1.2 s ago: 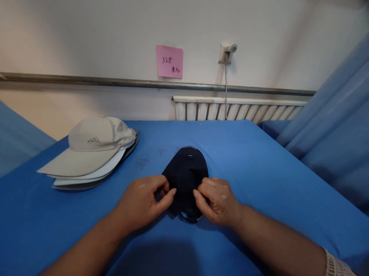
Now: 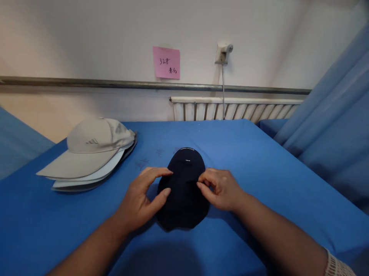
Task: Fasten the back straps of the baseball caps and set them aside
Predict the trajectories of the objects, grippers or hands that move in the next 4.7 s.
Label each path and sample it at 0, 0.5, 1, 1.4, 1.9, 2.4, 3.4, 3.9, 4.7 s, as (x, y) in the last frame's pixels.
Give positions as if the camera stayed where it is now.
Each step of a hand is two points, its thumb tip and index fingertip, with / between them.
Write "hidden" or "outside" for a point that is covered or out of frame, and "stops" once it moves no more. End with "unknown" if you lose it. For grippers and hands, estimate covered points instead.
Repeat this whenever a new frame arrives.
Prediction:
navy baseball cap: (183, 189) (185, 185) (186, 185) (183, 193) (178, 194) (178, 193) (178, 190) stops
left hand: (167, 189)/(171, 175) (179, 188)/(184, 178) (177, 189)/(182, 181) (163, 182)/(167, 174) (155, 199)/(157, 199) (159, 196)/(162, 197) (164, 176)/(173, 168) (165, 174)/(169, 174) (170, 162)/(169, 165)
right hand: (201, 185)/(202, 188) (190, 189)/(188, 186) (196, 190)/(196, 191) (201, 183)/(200, 181) (187, 195)/(185, 182) (192, 190)/(189, 187) (196, 195)/(195, 195) (196, 198)/(195, 196) (199, 176)/(191, 169)

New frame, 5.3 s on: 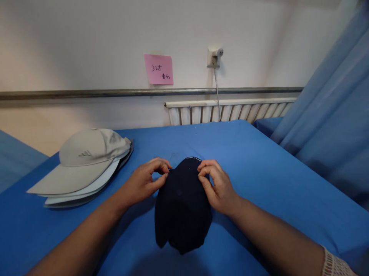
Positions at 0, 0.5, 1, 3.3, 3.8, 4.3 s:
navy baseball cap: (183, 205) (180, 214) (191, 214) hidden hidden (233, 127)
left hand: (166, 175)/(166, 178) (160, 179)/(158, 181) (174, 201)/(183, 196) (168, 184)/(166, 191) stops
right hand: (205, 178)/(199, 177) (204, 180)/(198, 177) (212, 159)/(210, 160) unknown

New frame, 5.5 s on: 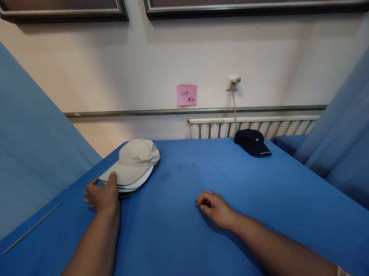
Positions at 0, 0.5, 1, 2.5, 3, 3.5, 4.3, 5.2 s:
beige baseball cap: (134, 160) hidden hidden (179, 154) (207, 175) (209, 174) (200, 168) (201, 167)
right hand: (204, 208)/(199, 207) (204, 209)/(199, 208) (205, 209)/(199, 209) (226, 173)/(226, 168) (227, 171)/(225, 170) (225, 175)/(224, 176) (214, 200)/(217, 193) (217, 182)/(218, 185)

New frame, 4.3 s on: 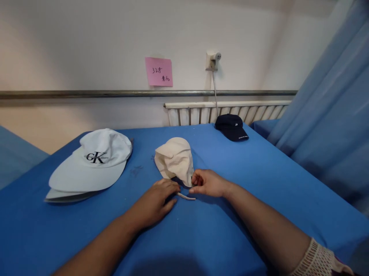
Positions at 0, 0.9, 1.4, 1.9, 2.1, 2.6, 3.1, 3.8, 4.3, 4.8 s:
beige baseball cap: (175, 160) (174, 159) (171, 162) (171, 161) (171, 162) (172, 163) (172, 162) (173, 161) (169, 163) (168, 165)
left hand: (175, 198)/(182, 195) (172, 188)/(173, 188) (169, 196)/(180, 193) (165, 186)/(170, 185) (173, 191)/(176, 193) (173, 188)/(173, 191) (171, 187)/(173, 189) (171, 187)/(171, 190) (170, 189)/(170, 194) (172, 189)/(169, 198)
right hand: (190, 193)/(193, 185) (190, 175)/(193, 177) (184, 187)/(187, 189) (187, 179)/(191, 180) (186, 186)/(189, 184) (190, 197)/(183, 193) (182, 196)/(182, 192) (185, 188)/(185, 187) (185, 186)/(183, 181) (182, 193)/(179, 187)

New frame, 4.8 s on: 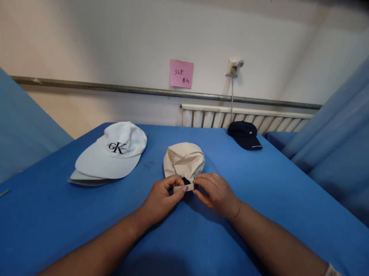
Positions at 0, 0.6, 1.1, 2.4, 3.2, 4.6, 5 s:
left hand: (186, 186)/(182, 194) (186, 188)/(183, 196) (187, 188)/(184, 195) (187, 190)/(182, 197) (188, 191)/(193, 186) (188, 189)/(189, 191) (189, 190)/(188, 193)

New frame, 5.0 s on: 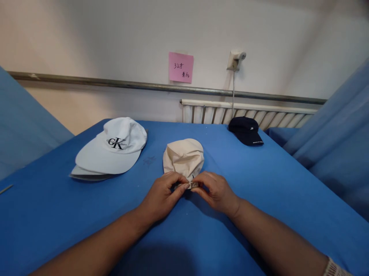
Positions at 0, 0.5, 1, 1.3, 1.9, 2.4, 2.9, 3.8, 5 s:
left hand: (188, 185)/(188, 188) (187, 185)/(189, 182) (186, 184)/(186, 185) (187, 185)/(188, 184) (187, 185)/(187, 185) (183, 183)/(184, 182) (182, 179)/(184, 179) (184, 183)/(184, 180) (186, 180)/(187, 172)
right hand: (193, 190)/(193, 187) (194, 187)/(193, 181) (194, 186)/(194, 181) (193, 189)/(192, 182) (193, 188)/(192, 182) (194, 193)/(192, 178) (197, 177)/(197, 174) (202, 171)/(201, 171) (192, 182)/(185, 179)

